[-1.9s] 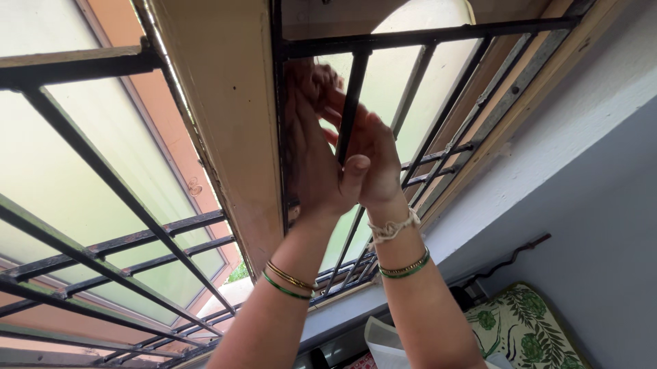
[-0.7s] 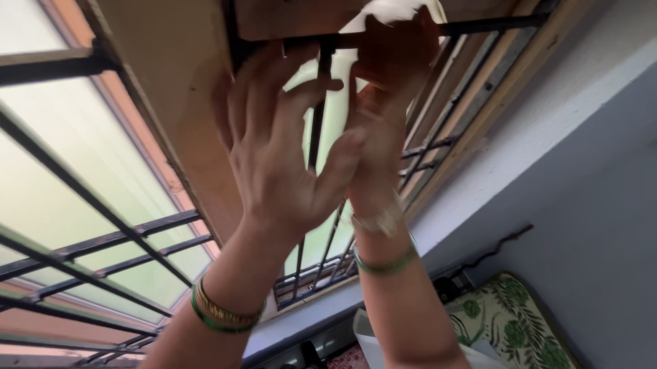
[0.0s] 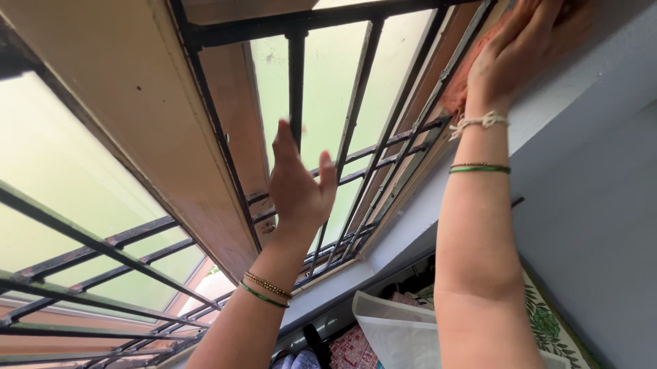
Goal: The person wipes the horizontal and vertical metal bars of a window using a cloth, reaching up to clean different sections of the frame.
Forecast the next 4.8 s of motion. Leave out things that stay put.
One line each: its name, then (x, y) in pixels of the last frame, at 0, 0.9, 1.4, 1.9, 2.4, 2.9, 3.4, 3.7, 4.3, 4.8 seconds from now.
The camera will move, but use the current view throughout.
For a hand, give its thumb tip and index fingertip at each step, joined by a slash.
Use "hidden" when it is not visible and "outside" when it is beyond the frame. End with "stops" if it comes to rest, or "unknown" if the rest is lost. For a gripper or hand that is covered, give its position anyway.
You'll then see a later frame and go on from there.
orange cleaning cloth: (483, 67) (404, 132) (418, 97) (472, 71) (384, 161) (388, 130) (386, 162) (414, 186) (395, 170) (392, 170)
left hand: (325, 152)/(281, 115) (320, 160)/(272, 129) (321, 160)/(275, 128) (318, 161)/(274, 131) (319, 161)/(276, 133) (316, 165)/(273, 134) (318, 164)/(273, 134) (318, 164)/(273, 135) (318, 164)/(274, 136) (372, 176)/(371, 146)
right hand: (528, 9)/outside (426, 98)/(428, 90) (449, 68)/(466, 36) (440, 65)/(444, 36) (396, 133)/(378, 133) (428, 78)/(434, 51) (431, 168)/(432, 164) (440, 133)/(440, 127) (416, 141)/(405, 130) (401, 136)/(397, 114)

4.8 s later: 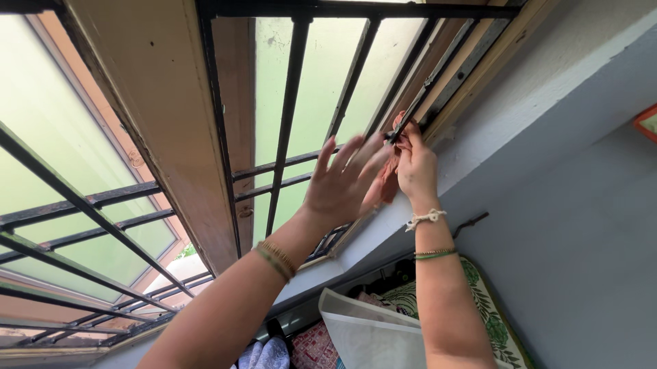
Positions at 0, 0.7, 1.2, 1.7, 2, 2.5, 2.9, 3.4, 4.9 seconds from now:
orange cleaning cloth: (389, 172) (395, 204) (402, 179) (378, 183) (378, 180) (379, 179) (389, 170) (383, 184) (379, 186)
left hand: (372, 172)/(377, 142) (361, 166)/(371, 138) (358, 166)/(369, 138) (356, 161)/(370, 136) (355, 159)/(371, 135) (357, 161)/(370, 136) stops
right hand: (403, 141)/(403, 120) (420, 130)/(432, 128) (399, 133)/(422, 127) (399, 134)/(394, 129) (400, 134)/(394, 124) (403, 133)/(389, 125) (398, 128)/(389, 126) (408, 134)/(411, 131) (406, 141)/(404, 135)

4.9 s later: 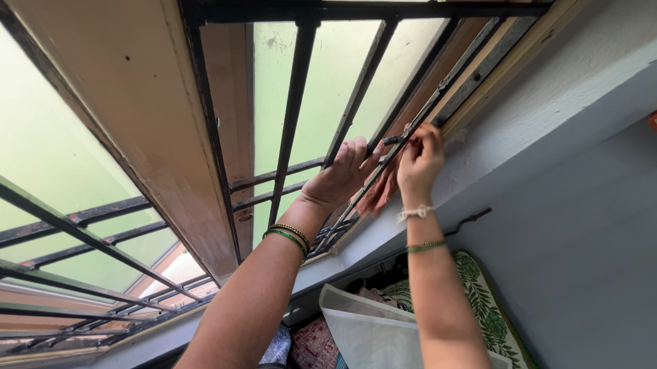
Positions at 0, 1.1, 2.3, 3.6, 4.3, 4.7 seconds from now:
orange cleaning cloth: (385, 184) (382, 191) (382, 183) (391, 134) (400, 51) (368, 110)
left hand: (365, 163)/(377, 138) (363, 162)/(375, 137) (362, 161)/(374, 134) (363, 162)/(376, 136) (365, 160)/(368, 140) (353, 158)/(360, 134)
right hand: (413, 139)/(410, 133) (417, 151)/(411, 138) (412, 145)/(405, 126) (410, 112)/(448, 91) (424, 34)/(471, 16) (397, 89)/(407, 77)

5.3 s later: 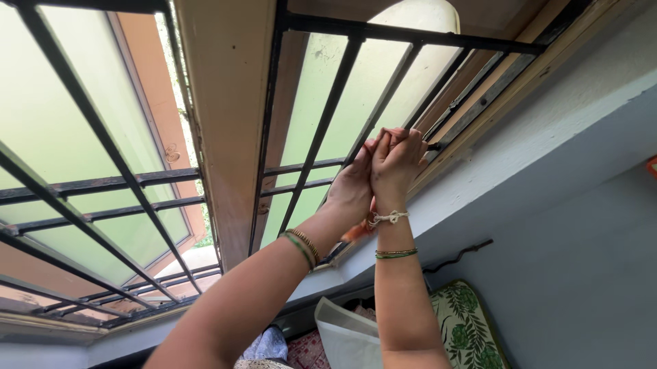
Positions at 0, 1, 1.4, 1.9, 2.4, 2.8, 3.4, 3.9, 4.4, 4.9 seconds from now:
orange cleaning cloth: (372, 200) (376, 150) (364, 167) (329, 182) (354, 147) (330, 183) (333, 203) (337, 213) (340, 207) (329, 187)
left hand: (369, 187)/(377, 153) (344, 167)/(330, 133) (342, 161)/(331, 130) (338, 161)/(332, 130) (332, 162)/(328, 134) stops
right hand: (384, 133)/(394, 137) (423, 115)/(443, 102) (401, 151)/(403, 152) (384, 104)/(391, 103) (415, 79)/(413, 79) (355, 144)/(361, 145) (355, 171)/(351, 158) (370, 171)/(370, 154) (377, 166)/(375, 153) (344, 166)/(356, 157)

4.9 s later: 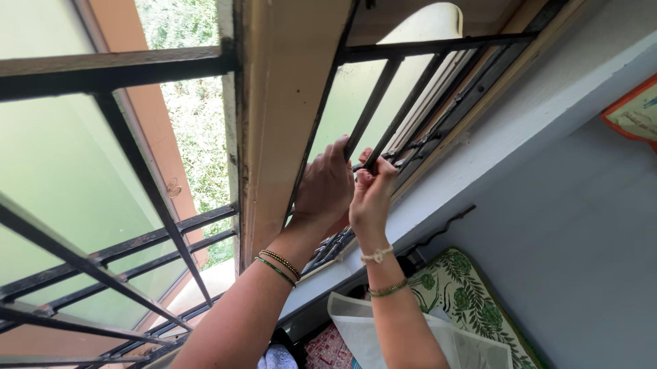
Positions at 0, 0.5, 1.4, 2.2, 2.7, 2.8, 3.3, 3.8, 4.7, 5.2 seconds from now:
orange cleaning cloth: (355, 190) (340, 206) (298, 252) (313, 245) (318, 231) (306, 241) (351, 200) (341, 209) (334, 211) (380, 223)
left hand: (349, 163)/(341, 137) (328, 205)/(323, 203) (318, 209)/(313, 186) (306, 198)/(310, 190) (297, 197)/(295, 195) (296, 196)/(295, 194) (299, 192)/(298, 193) (299, 196)/(303, 192) (303, 200)/(302, 192) (347, 169)/(328, 138)
right hand: (366, 166)/(377, 155) (347, 175)/(345, 157) (312, 200)/(305, 179) (316, 202)/(306, 180) (320, 156)/(309, 138) (324, 184)/(310, 164) (347, 168)/(335, 142) (357, 176)/(345, 150) (348, 183)/(341, 159) (388, 164)/(391, 140)

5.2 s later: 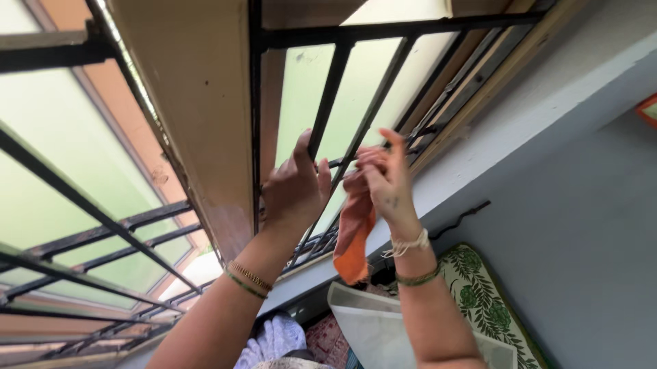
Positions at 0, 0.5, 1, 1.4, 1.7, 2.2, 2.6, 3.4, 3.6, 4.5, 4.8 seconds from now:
orange cleaning cloth: (355, 220) (342, 201) (326, 204) (338, 201) (341, 207) (378, 163) (352, 176) (350, 173) (350, 173) (364, 179) (365, 172)
left hand: (325, 163)/(303, 129) (309, 154)/(298, 123) (318, 148)/(305, 115) (316, 144)/(306, 130) (315, 143)/(302, 124) (360, 166)/(354, 137) (356, 133)/(357, 107) (347, 103)/(364, 110) (342, 101)/(365, 116) (341, 89)/(356, 118) (332, 94)/(355, 105)
right hand: (367, 159)/(371, 135) (359, 156)/(363, 117) (345, 161)/(345, 135) (348, 163)/(351, 142) (369, 169)/(368, 146) (388, 128)/(388, 121) (372, 115)/(371, 114) (366, 102)/(368, 104) (368, 103)/(368, 105) (369, 150)/(367, 128) (374, 142)/(380, 116)

